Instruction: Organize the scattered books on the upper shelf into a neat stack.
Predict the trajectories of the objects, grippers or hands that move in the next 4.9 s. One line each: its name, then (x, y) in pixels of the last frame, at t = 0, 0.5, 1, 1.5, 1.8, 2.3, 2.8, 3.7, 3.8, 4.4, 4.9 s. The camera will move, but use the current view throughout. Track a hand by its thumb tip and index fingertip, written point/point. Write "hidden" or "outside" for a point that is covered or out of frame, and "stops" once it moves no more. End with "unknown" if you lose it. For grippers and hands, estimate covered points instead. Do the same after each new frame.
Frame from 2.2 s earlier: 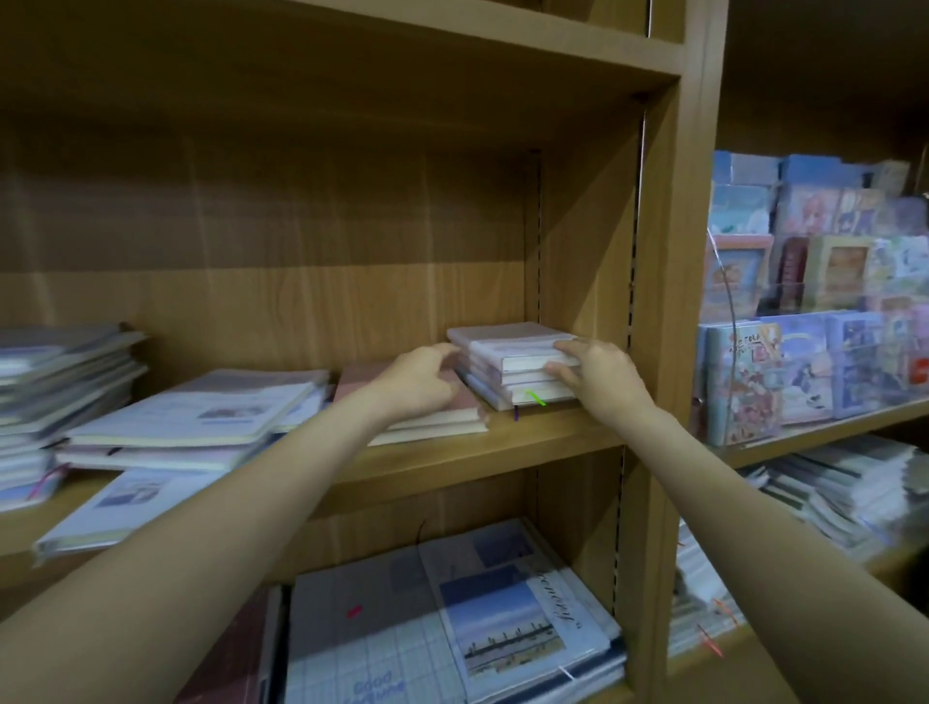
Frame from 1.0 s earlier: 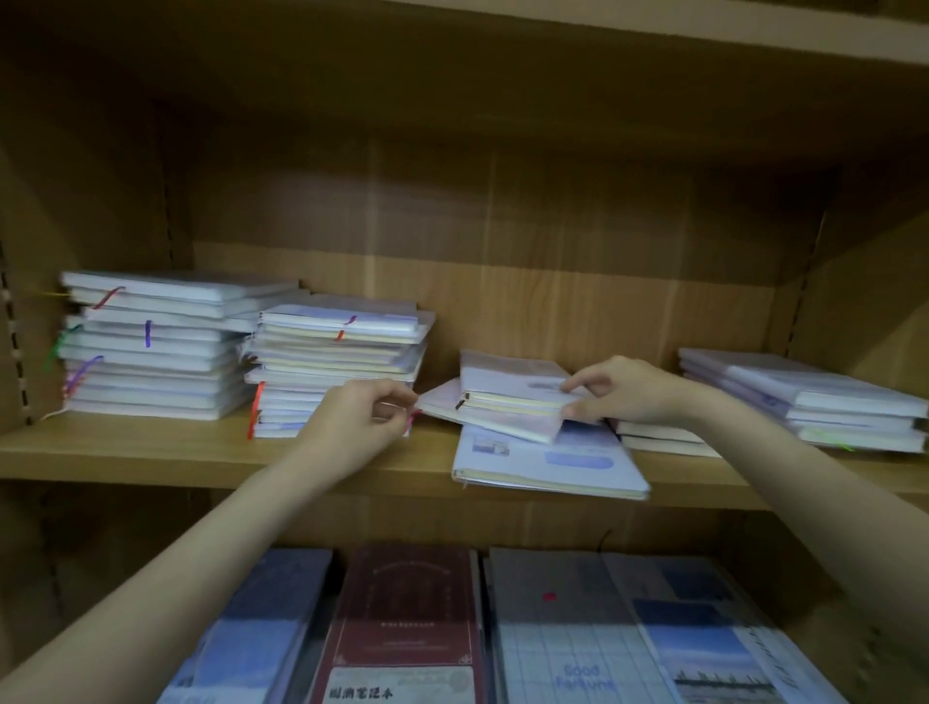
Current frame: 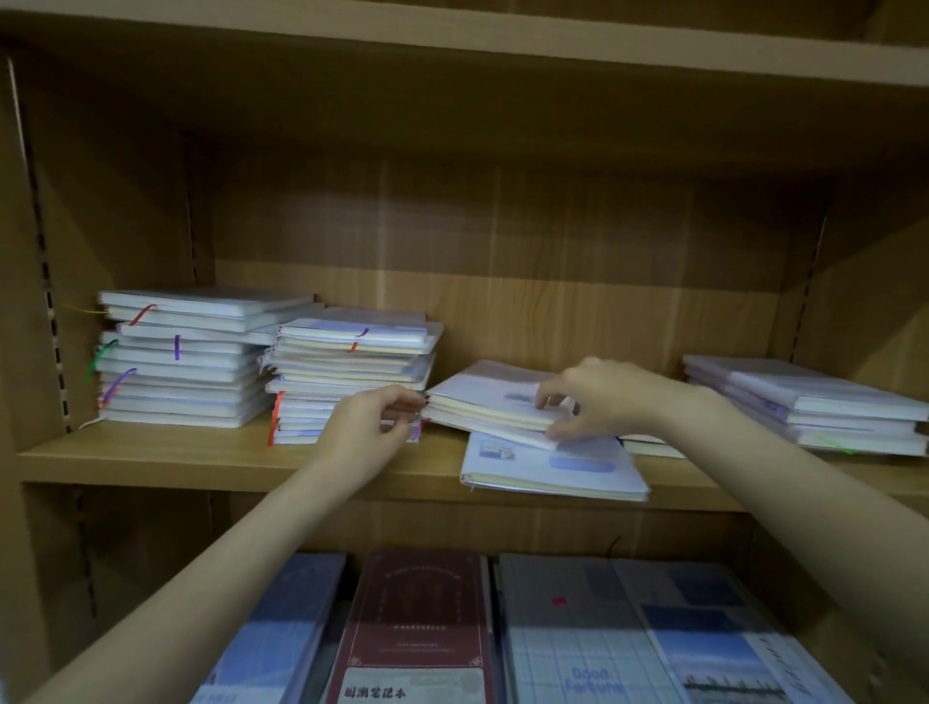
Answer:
bunch of lavender picture-cover notebooks: (501, 401) (515, 397) (525, 396) (534, 374) (514, 397) (519, 402) (520, 401) (536, 403) (538, 404) (531, 412) (531, 412)
thin lavender picture-cover notebook: (555, 464) (555, 464) (547, 447) (543, 395) (526, 441) (532, 436) (534, 436) (544, 437) (544, 437) (540, 437) hidden
small lavender notebooks with red and purple ribbons: (357, 328) (357, 328) (357, 328) (357, 328) (357, 328) (357, 328) (357, 328) (357, 328) (357, 328) (357, 328) (379, 330)
left hand: (399, 415)/(424, 398) (397, 411)/(416, 390) (466, 404)/(484, 378) (483, 377)/(488, 357) (473, 424)/(479, 400) (506, 473)/(475, 428) (483, 461)/(484, 419) (474, 439)/(468, 397) (468, 443)/(466, 393) (393, 408)/(419, 380) (196, 398)/(214, 363)
right hand: (538, 421)/(534, 401) (553, 435)/(536, 403) (576, 451)/(570, 437) (590, 391)/(587, 385) (573, 445)/(571, 428) (571, 456)/(575, 390) (571, 458)/(575, 398) (596, 443)/(598, 410) (597, 444)/(597, 406) (554, 416)/(553, 381) (368, 368)/(379, 321)

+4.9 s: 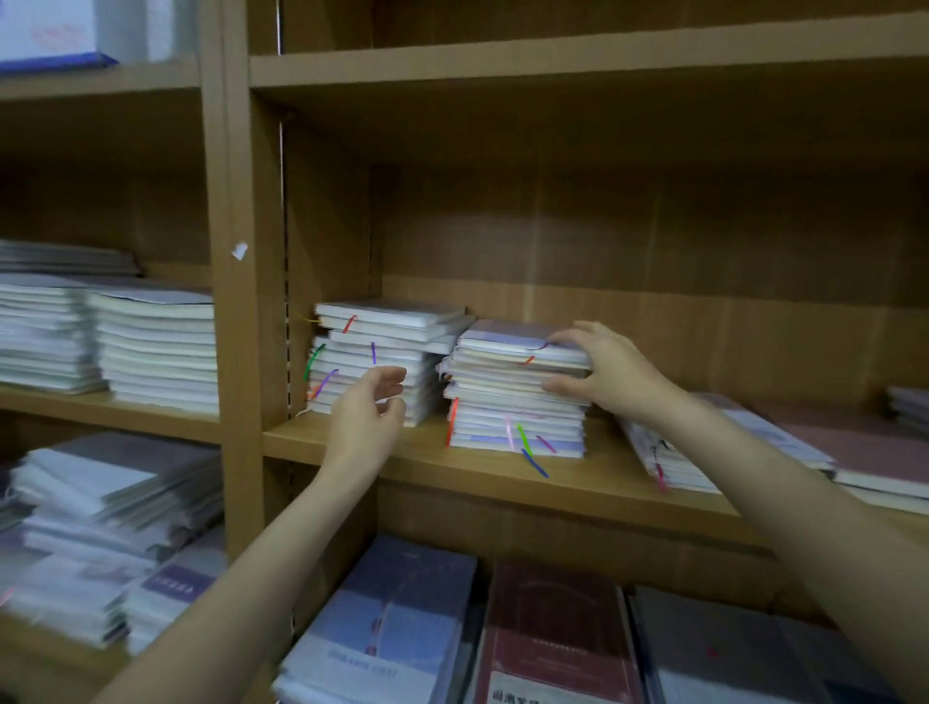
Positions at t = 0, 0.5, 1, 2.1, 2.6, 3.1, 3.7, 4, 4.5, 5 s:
small lavender notebooks with red and purple ribbons: (525, 343) (550, 345) (545, 343) (539, 345) (536, 346) (538, 344) (552, 349) (556, 349) (566, 353) (564, 349)
thin lavender notebook: hidden hidden (538, 359) (707, 408) (691, 427) stops
bunch of lavender notebooks with cream pages: (515, 377) (515, 377) (515, 377) (515, 377) (515, 377) (515, 377) (535, 380) (537, 380) (555, 385) (561, 384)
left hand: (391, 398)/(403, 369) (434, 374)/(445, 335) (502, 340)/(514, 334) (524, 339)/(501, 340) (421, 381)/(438, 366) (441, 379)/(437, 355) (444, 381)/(463, 363) (460, 386)/(473, 370) (459, 372)/(473, 356) (495, 355)/(498, 356)
right hand: (538, 381)/(545, 335) (586, 361)/(576, 341) (601, 370)/(614, 360) (790, 404)/(786, 380) (576, 366)/(582, 339) (560, 350)/(571, 341) (588, 367)/(594, 353) (593, 366)/(595, 351) (606, 370)/(608, 351) (613, 358)/(617, 351)

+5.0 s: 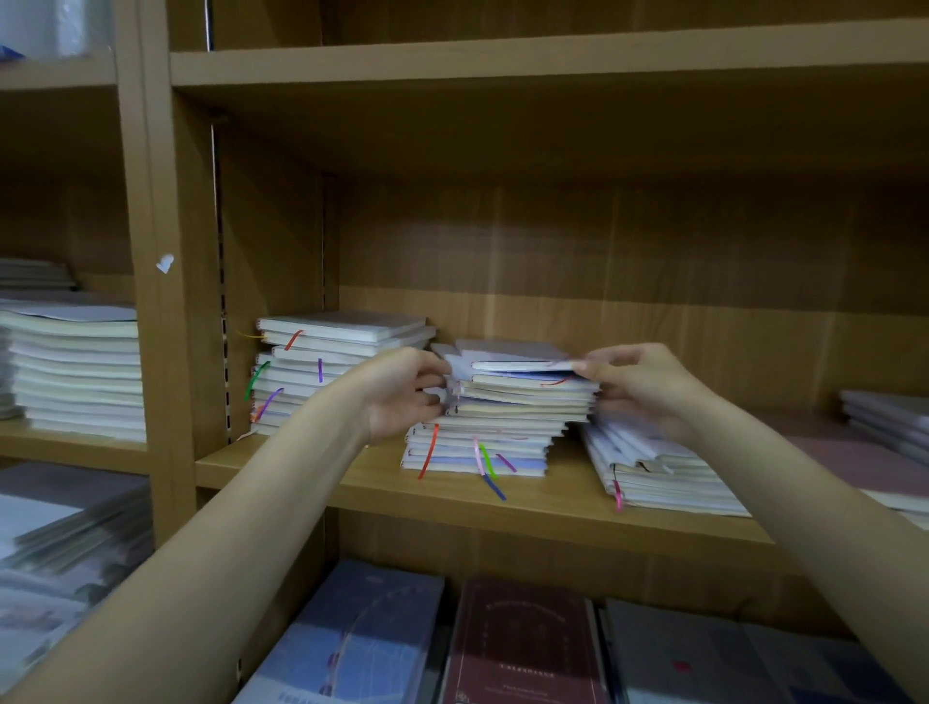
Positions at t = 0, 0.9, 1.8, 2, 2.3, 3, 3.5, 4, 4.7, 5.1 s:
small lavender notebooks with red and purple ribbons: (523, 361) (517, 358) (479, 355) (477, 352) (471, 350) (488, 359) (485, 370) (560, 336) (552, 401) (552, 401)
bunch of lavender notebooks with cream pages: (520, 399) (512, 395) (502, 392) (499, 390) (483, 385) (492, 402) (607, 338) (803, 246) (688, 419) (679, 412)
left hand: (449, 370)/(455, 371) (468, 353)/(464, 327) (435, 348)/(421, 334) (434, 346)/(421, 321) (433, 344)/(418, 328) (411, 376)/(420, 345) (499, 420)/(457, 309) (525, 387)/(523, 300) (616, 485)/(600, 434) (666, 485)/(608, 420)
right hand: (571, 370)/(577, 363) (576, 389)/(578, 362) (572, 399)/(547, 381) (562, 374)/(540, 356) (547, 403)/(549, 370) (583, 446)/(554, 417) (681, 337)/(690, 278) outside (735, 475)/(733, 420) (717, 456)/(725, 400)

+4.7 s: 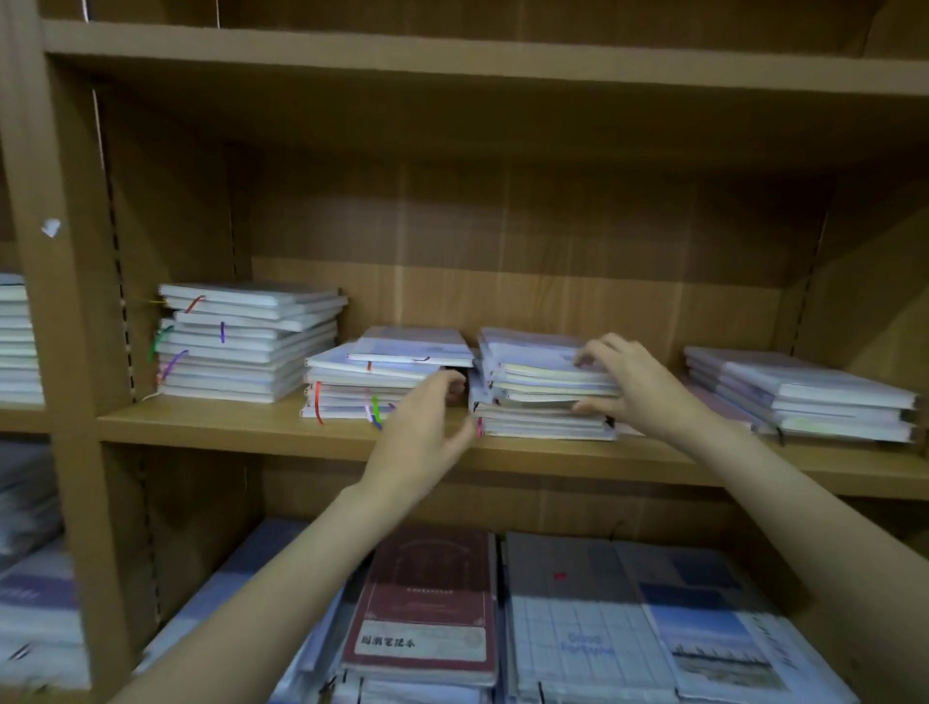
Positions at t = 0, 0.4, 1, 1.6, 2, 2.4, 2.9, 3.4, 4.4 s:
left hand: (473, 418)/(464, 378) (519, 419)/(483, 371) (483, 432)/(487, 373) (456, 424)/(480, 378) (462, 427)/(479, 386) (459, 433)/(480, 378) (475, 406)/(487, 389) (480, 383)/(497, 377) (275, 381)/(291, 366)
right hand: (568, 408)/(572, 366) (561, 395)/(576, 353) (569, 403)/(585, 355) (520, 425)/(535, 349) (525, 382)/(543, 347) (527, 403)/(541, 346) (529, 401)/(543, 348) (531, 389)/(543, 346) (405, 373)/(420, 330)

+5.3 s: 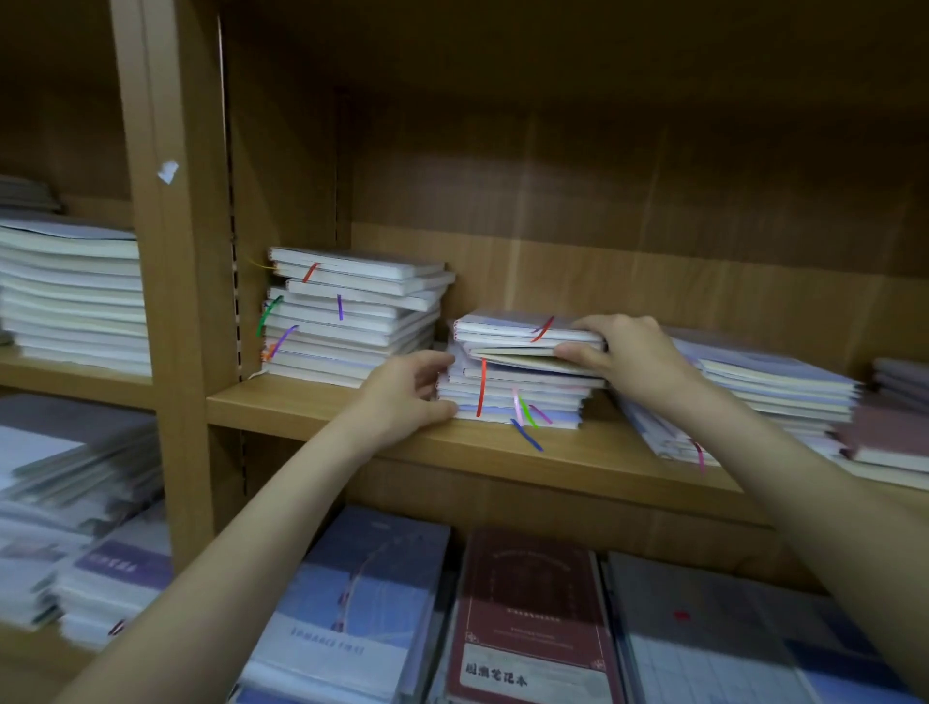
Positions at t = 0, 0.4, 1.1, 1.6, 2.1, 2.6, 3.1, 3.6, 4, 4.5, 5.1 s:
small lavender notebooks with red and purple ribbons: (528, 329) (523, 329) (516, 323) (529, 316) (533, 312) (549, 343) (540, 345) stops
pale notebook with orange ribbon: (534, 359) (526, 361) (518, 338) (536, 336) (557, 325) (819, 145) (754, 346) (740, 341) (744, 344) (744, 344) (722, 340)
left hand: (457, 409)/(452, 352) (462, 397)/(451, 344) (446, 348)/(444, 302) (463, 332)/(470, 312) (470, 357)/(481, 309) (516, 331)/(513, 302) (646, 387)/(648, 347) (685, 427)/(667, 348) (673, 445)/(668, 365) (671, 449)/(633, 365) (650, 439)/(632, 369)
right hand: (551, 343)/(567, 327) (565, 396)/(571, 325) (585, 344)/(595, 342) (615, 354)/(618, 336) (621, 321)/(613, 308) outside (802, 382)/(782, 354) (787, 365)/(787, 348) (788, 390)/(807, 355) (833, 454)/(876, 376) (843, 466)/(888, 386)

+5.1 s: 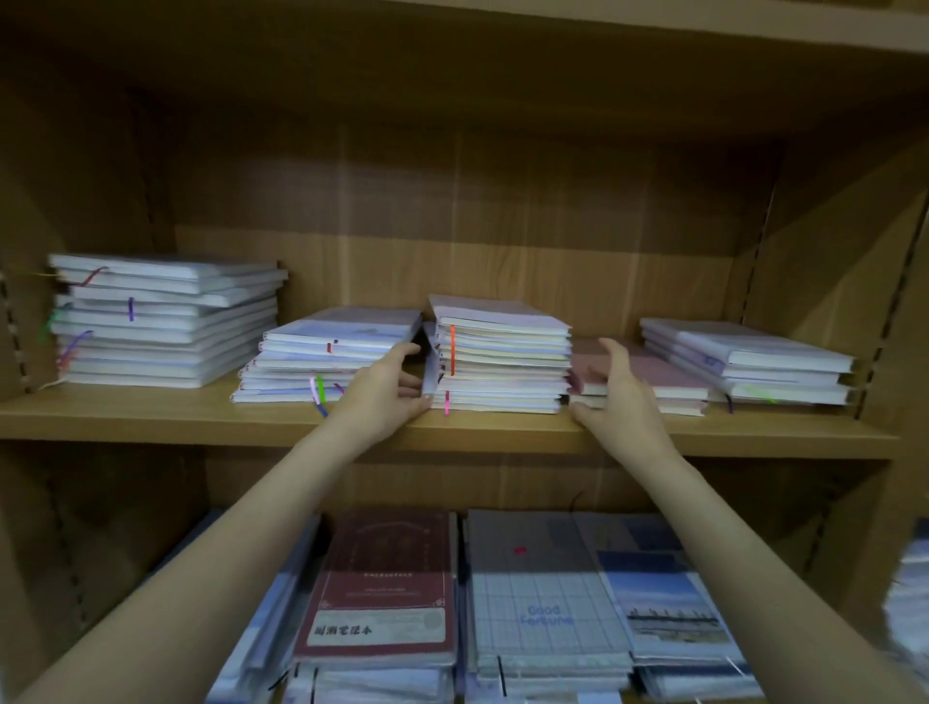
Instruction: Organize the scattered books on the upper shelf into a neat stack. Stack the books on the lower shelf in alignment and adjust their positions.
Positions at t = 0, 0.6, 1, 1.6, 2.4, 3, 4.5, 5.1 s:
small lavender notebooks with red and purple ribbons: (345, 328) (345, 328) (345, 328) (323, 328) (334, 332) (346, 333) stops
bunch of blue notebooks: (254, 602) (254, 602) (254, 602) (254, 602) (254, 602) (254, 602) (239, 575) (255, 526)
bunch of maroon notebooks: (385, 584) (385, 584) (385, 584) (385, 584) (385, 584) (385, 584) (385, 584) (407, 554)
left hand: (429, 399)/(419, 342) (400, 403)/(411, 350) (235, 362)/(245, 326) (249, 400)/(248, 365) (257, 394)/(267, 362) (101, 350)/(105, 312) outside/(235, 617) (200, 571)/(194, 537)
right hand: (569, 400)/(597, 336) (549, 403)/(566, 349) (410, 356)/(407, 311) (299, 352)/(334, 324) (305, 364)/(349, 321) (182, 295)/(218, 253) (307, 694)/(284, 631) (325, 562)/(330, 512)

